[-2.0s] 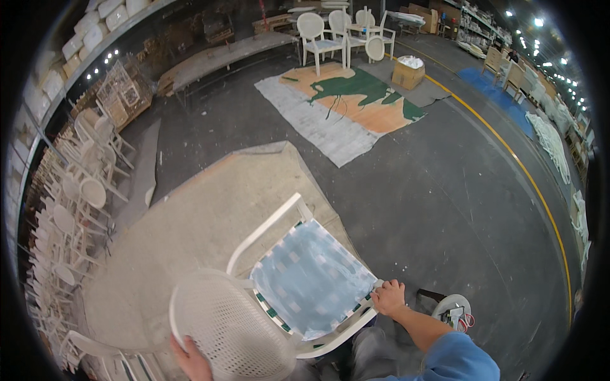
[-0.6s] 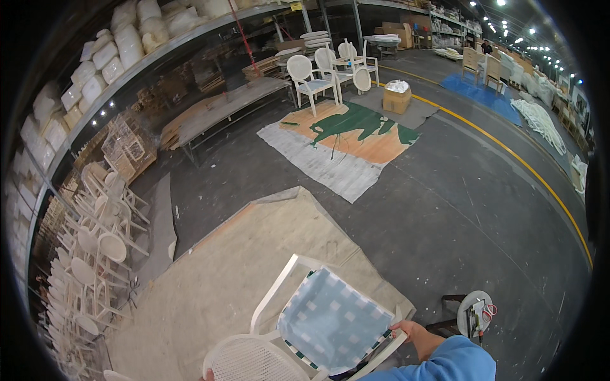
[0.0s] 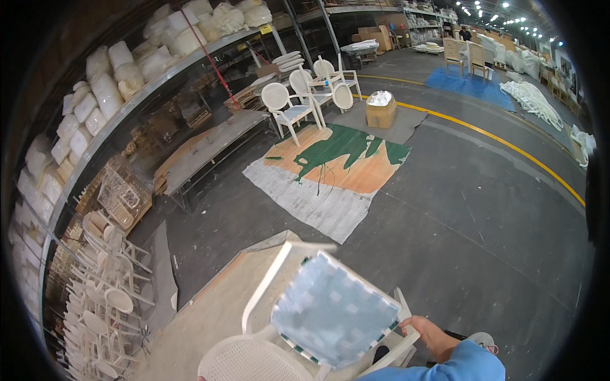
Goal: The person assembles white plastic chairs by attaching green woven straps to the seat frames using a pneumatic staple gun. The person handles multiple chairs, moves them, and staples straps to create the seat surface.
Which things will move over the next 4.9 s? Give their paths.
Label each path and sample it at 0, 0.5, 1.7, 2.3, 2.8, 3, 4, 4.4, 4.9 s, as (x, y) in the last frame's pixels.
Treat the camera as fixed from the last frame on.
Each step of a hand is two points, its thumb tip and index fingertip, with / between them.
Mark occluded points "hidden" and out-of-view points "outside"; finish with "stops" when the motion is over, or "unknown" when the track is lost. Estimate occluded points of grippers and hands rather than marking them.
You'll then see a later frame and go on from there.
white cane-back armchair with green straps: (321, 316) (324, 208) (322, 108) (327, 95) (327, 72) (328, 76) (326, 74) (331, 87) (326, 82)
left hand: (203, 379)/outside (206, 266)/(211, 272) (265, 108)/(266, 112) (296, 76)/(295, 78) (309, 66)/(308, 68) (309, 61)/(308, 63) (294, 74)/(295, 76) (314, 88)/(317, 94) (315, 77)/(315, 81)
right hand: (398, 325)/(398, 324) (404, 242)/(407, 239) (370, 136)/(370, 138) (363, 125)/(363, 129) (347, 99)/(347, 93) (336, 81)/(335, 78) (329, 72)/(328, 69) (326, 85)/(323, 84) (327, 86)/(325, 89)

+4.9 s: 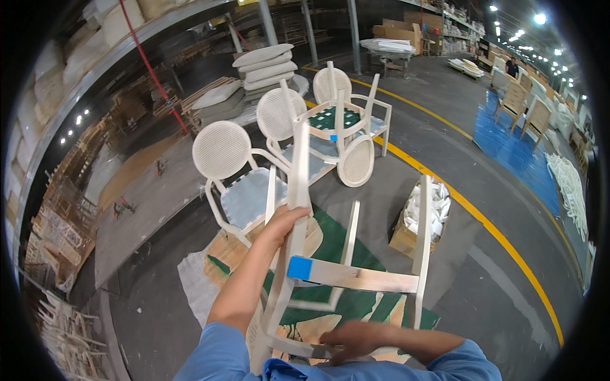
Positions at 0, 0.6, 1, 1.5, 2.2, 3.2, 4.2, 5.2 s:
white cane-back armchair with green straps: (338, 278) (322, 249) (367, 247) (346, 234) (355, 190) (318, 197) (322, 169) (237, 158)
white foam piece: hidden hidden hidden hidden hidden hidden (425, 193) (281, 165)
left hand: (305, 212)/(302, 213) (347, 310)/(348, 286) (348, 314)/(348, 296) (353, 305)/(350, 293) (347, 225)/(341, 226) (341, 181)/(336, 185) (331, 172)/(324, 180) (222, 136)/(225, 143)
right hand: (331, 356)/(324, 338) (311, 264)/(321, 252) (287, 304)/(291, 285) (364, 281)/(356, 256) (422, 231)/(423, 234) (426, 227)/(428, 225) (422, 190)/(425, 187) (284, 165)/(285, 166)

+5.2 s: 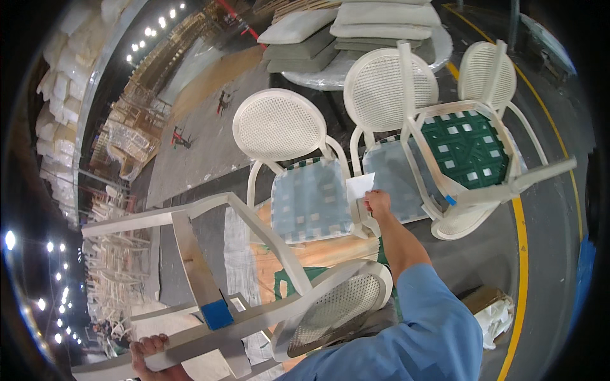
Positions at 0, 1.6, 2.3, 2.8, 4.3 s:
white cane-back armchair with green straps: (205, 286) (179, 368) (173, 335) (246, 250) (312, 196)
left hand: (133, 351)/(142, 352) outside (144, 333)/(154, 330) (161, 286)/(166, 284) (208, 251)/(212, 260)
right hand: (365, 190)/(367, 190) outside outside (431, 252)/(445, 244) (411, 242)/(425, 238)

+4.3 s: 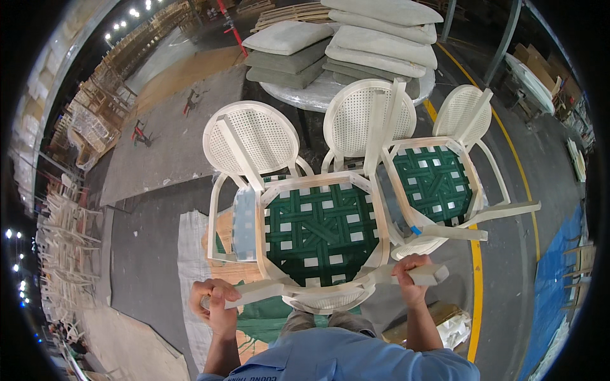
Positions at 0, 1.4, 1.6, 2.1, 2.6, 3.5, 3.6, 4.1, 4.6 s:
white cane-back armchair with green straps: (320, 233) (316, 241) (318, 248) (322, 267) (318, 258) (320, 232) (321, 229) (322, 220) (322, 219)
left hand: (216, 287)/(217, 295) (215, 361)/(232, 362) (211, 367)/(230, 369) (214, 372)/(228, 375) (208, 350)/(229, 357) (215, 312)/(234, 321) (215, 306)/(234, 315) (224, 291)/(242, 301) (226, 295)/(244, 302)
right hand: (396, 271)/(409, 267) (369, 233)/(372, 233) (372, 244)/(374, 241) (374, 264)/(377, 261) (370, 254)/(373, 253) (371, 226)/(373, 225) (372, 222)/(375, 221) (370, 210)/(372, 208) (370, 205)/(372, 203)

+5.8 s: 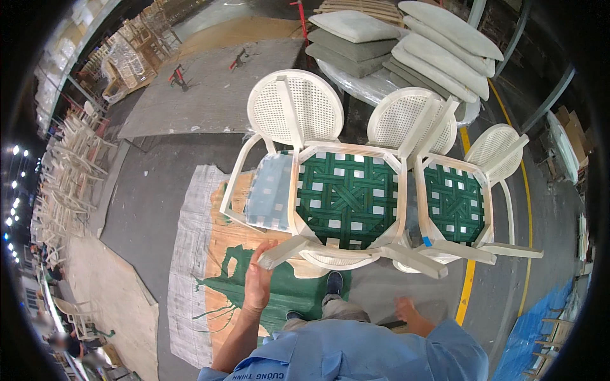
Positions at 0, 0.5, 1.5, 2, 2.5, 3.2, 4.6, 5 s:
left hand: (256, 263)/(268, 245) (235, 363)/(235, 365) (291, 342)/(291, 345) (283, 338)/(283, 338) (255, 345)/(250, 342) (235, 353)/(227, 355) (306, 298)/(309, 291) (312, 299)/(314, 292)
right hand: (391, 299)/(392, 304) (360, 212)/(362, 207) (345, 149)/(351, 136) (339, 167)/(348, 152) (359, 237)/(367, 228) (291, 363)/(300, 366) (416, 360)/(418, 363) (427, 364)/(429, 363)

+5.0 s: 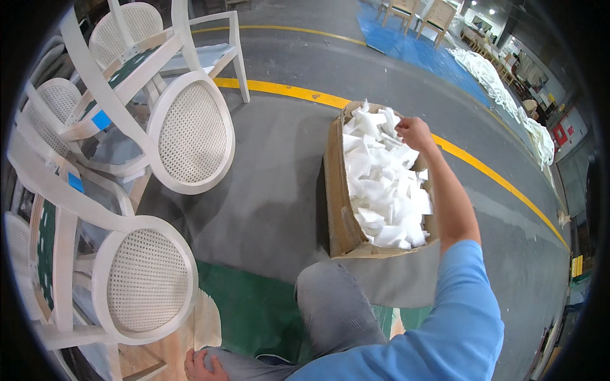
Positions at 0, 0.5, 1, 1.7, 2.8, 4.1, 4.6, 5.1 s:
white foam piece: hidden hidden (405, 145) (245, 298) (153, 344) (112, 324) (123, 338) hidden
left hand: (213, 358)/(203, 351) (217, 366)/(207, 361) (213, 357)/(203, 351) (255, 315)/(217, 282) (152, 352)/(151, 344) (113, 326)/(112, 328) (153, 346)/(143, 344) (189, 318)/(183, 310)
right hand: (397, 129)/(395, 127) (383, 136)/(380, 127) (411, 144)/(411, 138) (245, 298)/(242, 290) (115, 331)/(101, 311) (94, 323)/(84, 298) (115, 328)/(100, 306) (424, 166)/(419, 161)

